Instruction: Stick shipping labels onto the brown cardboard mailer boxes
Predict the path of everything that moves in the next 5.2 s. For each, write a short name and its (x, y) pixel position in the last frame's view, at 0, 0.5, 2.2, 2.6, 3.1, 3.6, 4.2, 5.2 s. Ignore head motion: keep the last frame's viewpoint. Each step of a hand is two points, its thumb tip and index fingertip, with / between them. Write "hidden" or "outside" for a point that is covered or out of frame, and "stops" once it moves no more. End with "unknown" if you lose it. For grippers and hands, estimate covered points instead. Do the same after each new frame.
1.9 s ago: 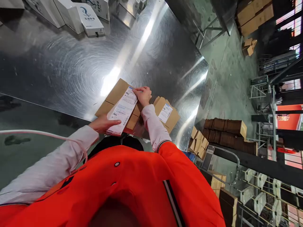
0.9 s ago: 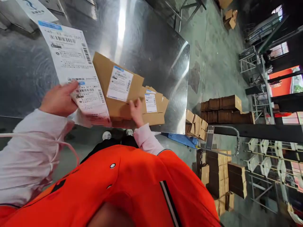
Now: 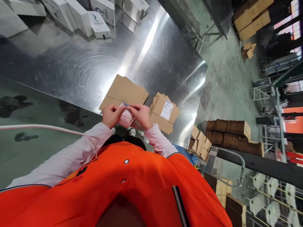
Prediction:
strip of white shipping labels: (125, 117) (120, 111) (150, 111) (124, 118) (123, 106) (106, 117) (124, 81) (122, 112)
flat brown cardboard mailer: hidden hidden (124, 97) (124, 97) (124, 97) (124, 97) (146, 98) (170, 114)
left hand: (127, 107)/(120, 112) (123, 121)/(119, 120) (152, 115)/(148, 113) (128, 114)/(125, 114) (123, 112)/(122, 111) (101, 124)/(100, 124) (117, 91)/(118, 90) (125, 110)/(120, 110)
right hand: (126, 105)/(126, 106) (131, 82)/(133, 81) (156, 111)/(155, 113) (125, 111)/(126, 110) (135, 89)/(136, 89) (123, 97)/(125, 88) (153, 112)/(156, 108) (127, 101)/(127, 101)

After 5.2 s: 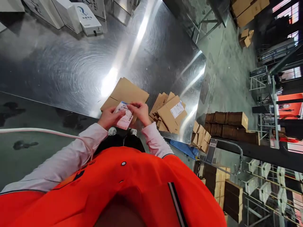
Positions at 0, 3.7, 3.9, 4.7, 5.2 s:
strip of white shipping labels: (124, 115) hidden (123, 102) (119, 120) (116, 112)
flat brown cardboard mailer: hidden (158, 97) (172, 111) stops
right hand: (127, 103)/(128, 103) (168, 110)/(173, 107) (153, 116)/(158, 111) (125, 109)/(125, 108) (140, 94)/(144, 92)

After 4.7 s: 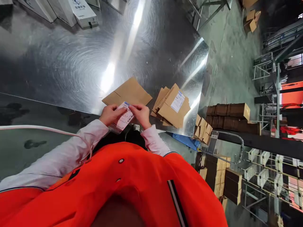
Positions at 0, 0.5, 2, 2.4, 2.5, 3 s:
strip of white shipping labels: (123, 117) (119, 109) (124, 127) (107, 153) (110, 154) (122, 143)
left hand: (127, 111)/(120, 113) (114, 120)/(111, 120) (120, 133)/(116, 125) (107, 154)/(105, 150) (111, 151)/(110, 151) (120, 140)/(118, 147)
right hand: (128, 105)/(128, 105) (142, 89)/(146, 88) (127, 126)/(124, 124) (109, 146)/(107, 139) (113, 149)/(109, 145) (131, 141)/(129, 132)

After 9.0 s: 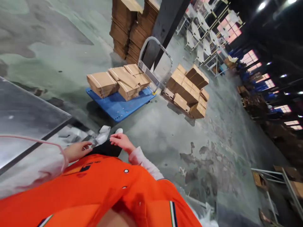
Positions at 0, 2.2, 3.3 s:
bundle of unlabeled brown mailers: (102, 84) (96, 43) outside
left hand: (92, 147)/(92, 145) (84, 53)/(85, 58) unknown
right hand: (107, 136)/(110, 137) (104, 63)/(108, 70) outside

